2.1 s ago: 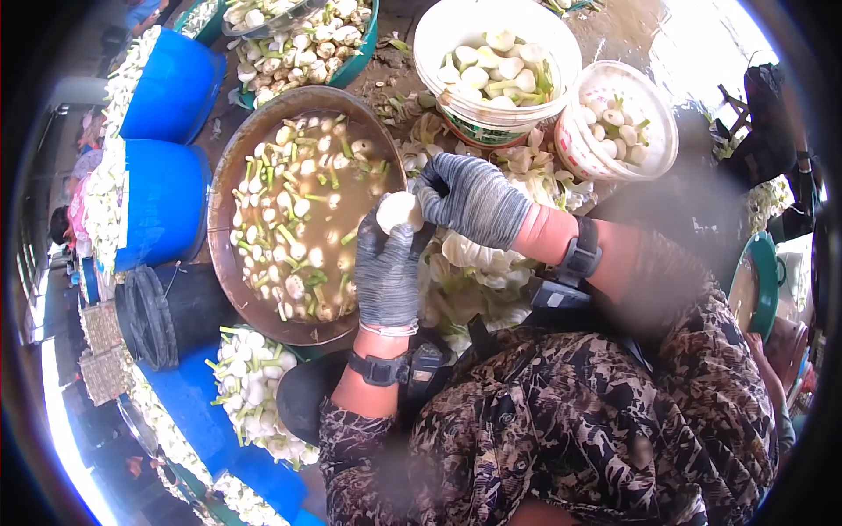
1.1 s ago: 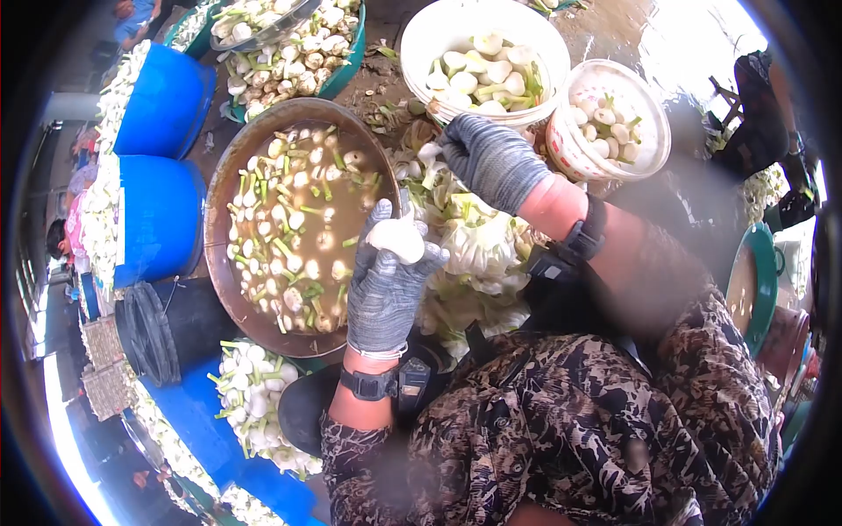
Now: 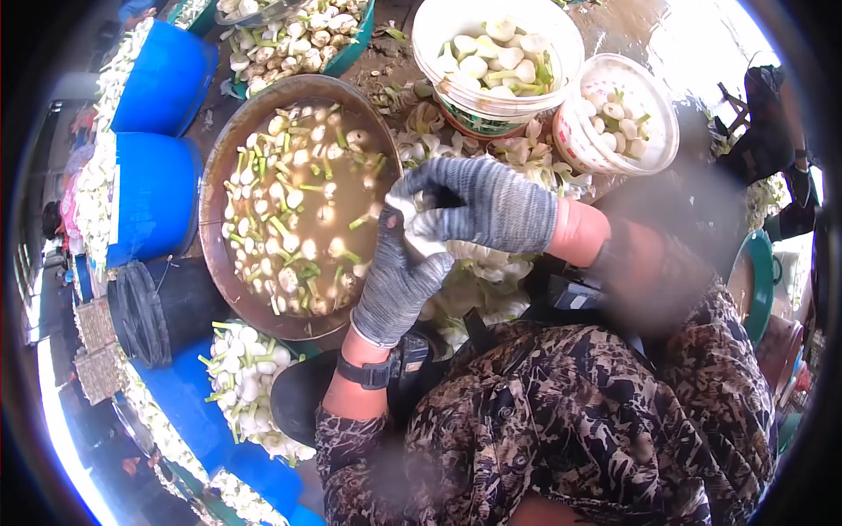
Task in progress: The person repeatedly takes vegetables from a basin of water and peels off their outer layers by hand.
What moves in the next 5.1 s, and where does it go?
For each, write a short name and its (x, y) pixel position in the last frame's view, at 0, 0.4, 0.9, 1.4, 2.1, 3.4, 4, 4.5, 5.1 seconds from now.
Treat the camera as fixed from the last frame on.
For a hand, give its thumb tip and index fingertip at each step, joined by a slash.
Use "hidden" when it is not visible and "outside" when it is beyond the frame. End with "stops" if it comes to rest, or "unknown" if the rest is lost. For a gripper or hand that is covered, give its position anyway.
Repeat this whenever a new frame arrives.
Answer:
white garlic bulb: (418, 231) (415, 221) (388, 214) (386, 199) hidden hidden hidden hidden hidden
white garlic bulb: hidden hidden hidden hidden hidden (397, 209) (389, 218) (408, 225) (408, 213)
left hand: (448, 256)/(409, 196) (431, 234)/(409, 198) (370, 216)/(390, 193) (367, 197)/(390, 179) (361, 181)/(366, 191) (402, 231)/(389, 186) (397, 228)/(382, 183) (425, 237)/(402, 191) (417, 222)/(405, 195)
right hand: (418, 214)/(410, 190) (410, 202)/(425, 197) (422, 180)/(433, 190) (486, 263)/(476, 255) (469, 267)/(471, 251) (422, 198)/(430, 188) (421, 204)/(417, 190) (422, 213)/(426, 204) (419, 210)/(425, 200)

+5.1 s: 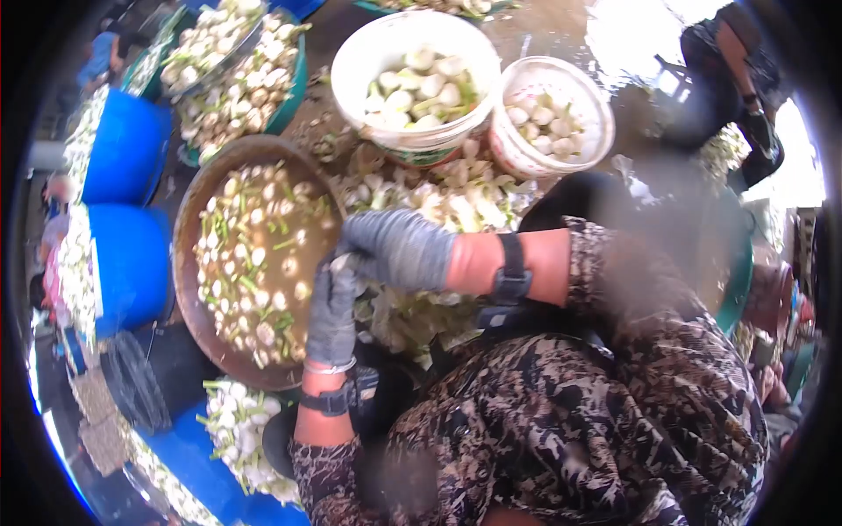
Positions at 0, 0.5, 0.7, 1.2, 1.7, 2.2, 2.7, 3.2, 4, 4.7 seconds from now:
white garlic bulb: (342, 263) (323, 197) (462, 115) hidden hidden hidden hidden hidden hidden hidden
white garlic bulb: hidden hidden hidden hidden (298, 251) (326, 264) (337, 262) (328, 262) (322, 269) (344, 273)
left hand: (349, 271)/(339, 245) (330, 206)/(325, 178) (451, 118)/(438, 91) (265, 248)/(262, 250) (297, 250)/(302, 242) (326, 272)/(323, 245) (345, 273)/(324, 246) (338, 269)/(317, 243) (309, 276)/(316, 249) (339, 273)/(339, 249)
right hand: (348, 259)/(355, 248) (404, 259)/(401, 256) (399, 296)/(385, 296) (416, 292)/(413, 279) (375, 275)/(370, 261) (344, 245)/(348, 233) (346, 227)/(353, 221) (345, 245)/(347, 232) (357, 244)/(354, 232) (346, 231)/(351, 222)

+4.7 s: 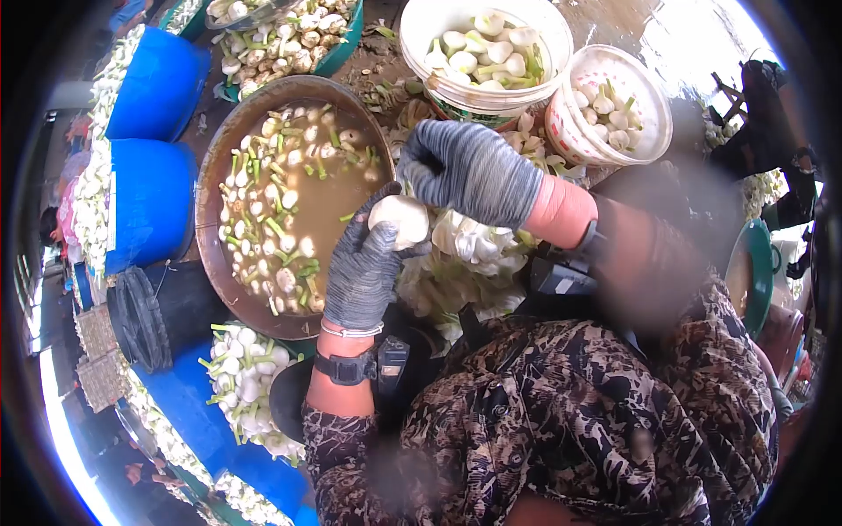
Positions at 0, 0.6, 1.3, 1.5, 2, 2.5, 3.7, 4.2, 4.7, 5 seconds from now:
white garlic bulb: (399, 221) (391, 219) (406, 235) (398, 229) (381, 214) (383, 191) (428, 160) (451, 116) (530, 87) hidden
left hand: (396, 219)/(395, 195) (386, 218)/(394, 198) (410, 244)/(401, 195) (407, 243)/(392, 195) (394, 226)/(396, 189) (394, 202)/(381, 177) (424, 173)/(417, 148) (434, 135)/(447, 106) (526, 88)/(522, 74) (426, 54)/(440, 43)
right hand: (411, 175)/(417, 166) (411, 205)/(416, 186) (398, 194)/(410, 178) (409, 157)/(413, 151) (439, 112)/(445, 106) (416, 187)/(419, 171) (466, 142)/(475, 138) (499, 74)/(475, 109) (423, 179)/(417, 171) (464, 257)/(458, 247)

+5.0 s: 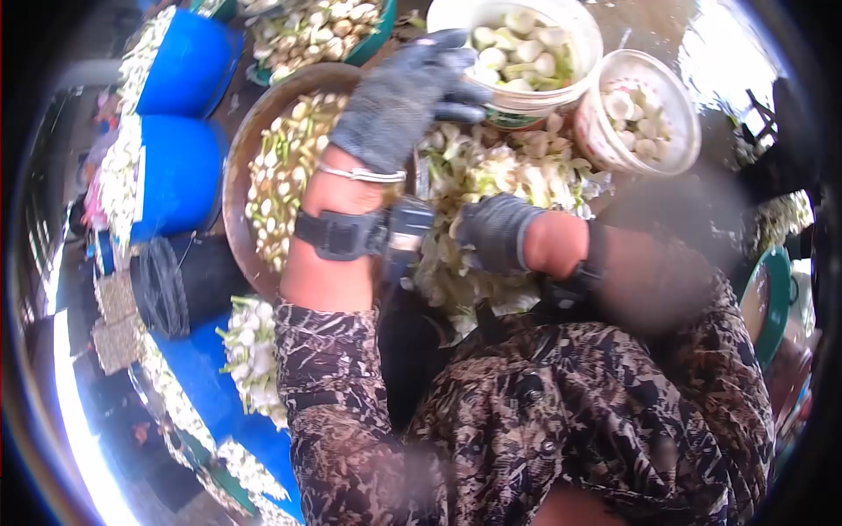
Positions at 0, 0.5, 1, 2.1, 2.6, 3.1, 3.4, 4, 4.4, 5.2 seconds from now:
white garlic bulb: hidden hidden (382, 199) (387, 201) (401, 200) (396, 200) (406, 207) (405, 220) (418, 229) (417, 194)
left hand: (441, 56)/(459, 43) (396, 201)/(396, 209) (385, 208)/(377, 181) (391, 210)/(375, 176) (410, 210)/(389, 182) (396, 209)/(382, 178) (413, 218)/(397, 185) (398, 226)/(399, 178) (436, 245)/(410, 178) (422, 207)/(414, 172)
right hand: (478, 251)/(473, 242) (472, 266)/(471, 247) (418, 180)/(420, 169) (434, 154)/(450, 148) (428, 197)/(432, 181) (438, 165)/(432, 150) (433, 187)/(433, 175) (427, 208)/(423, 192) (433, 210)/(435, 196) (434, 163)/(437, 166)

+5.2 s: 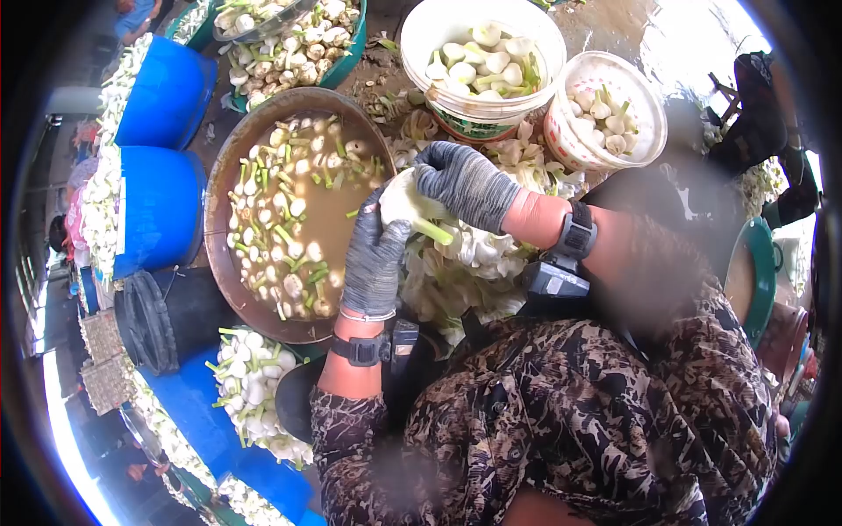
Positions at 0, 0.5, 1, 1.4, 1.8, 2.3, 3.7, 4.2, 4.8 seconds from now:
white garlic bulb: (403, 206) (391, 62) hidden hidden hidden hidden hidden hidden hidden
white garlic bulb: hidden hidden hidden (369, 201) (398, 223) (378, 218) (396, 217) (384, 210) (396, 225)
left hand: (409, 217)/(398, 185) (342, 105)/(364, 86) (380, 193)/(374, 193) (374, 204)/(374, 180) (409, 230)/(395, 200) (372, 223)/(373, 187) (415, 234)/(395, 190) (399, 220)/(380, 194) (396, 241)/(391, 193)
right hand: (417, 175)/(420, 179) (463, 227)/(463, 223) (464, 258)/(458, 244) (414, 191)/(416, 185) (422, 214)/(422, 200) (435, 150)/(444, 155) (408, 197)/(416, 190) (406, 211)/(413, 204) (448, 127)/(454, 118)

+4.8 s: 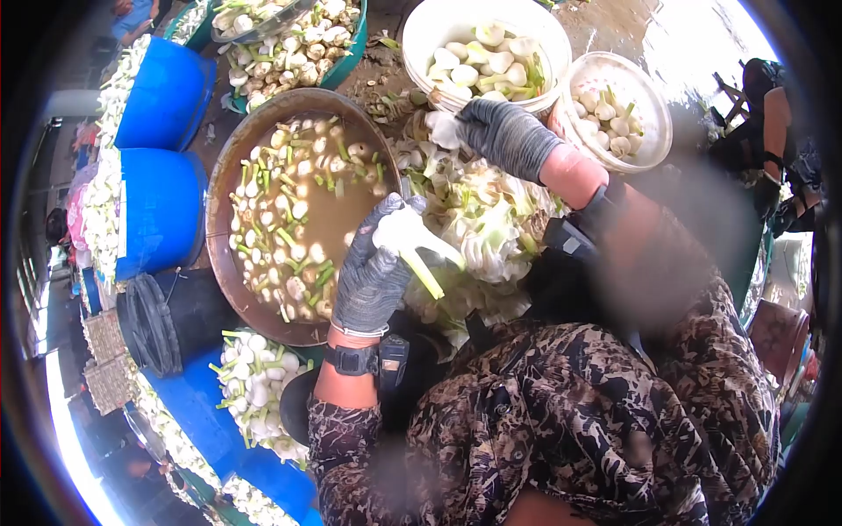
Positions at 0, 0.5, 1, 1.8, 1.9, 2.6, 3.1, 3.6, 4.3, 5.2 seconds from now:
white garlic bulb: (399, 233) (383, 214) hidden hidden hidden hidden hidden hidden hidden hidden
white garlic bulb: hidden hidden hidden (375, 208) (385, 213) (389, 214) (395, 211) (402, 211) (383, 216) (393, 215)
left hand: (398, 251)/(393, 200) (378, 227)/(375, 194) (293, 133)/(301, 137) (390, 212)/(375, 190) (400, 220)/(378, 193) (399, 222)/(379, 193) (408, 219)/(380, 189) (411, 223)/(389, 187) (384, 223)/(376, 194) (402, 230)/(374, 192)
right hand: (451, 131)/(457, 121) (455, 210)/(455, 208) (455, 244)/(475, 240) (407, 189)/(411, 184) (409, 195)/(416, 190) (406, 206)/(413, 202) (418, 210)/(425, 207) (419, 210)/(429, 208) (409, 204)/(411, 192) (414, 206)/(423, 198)

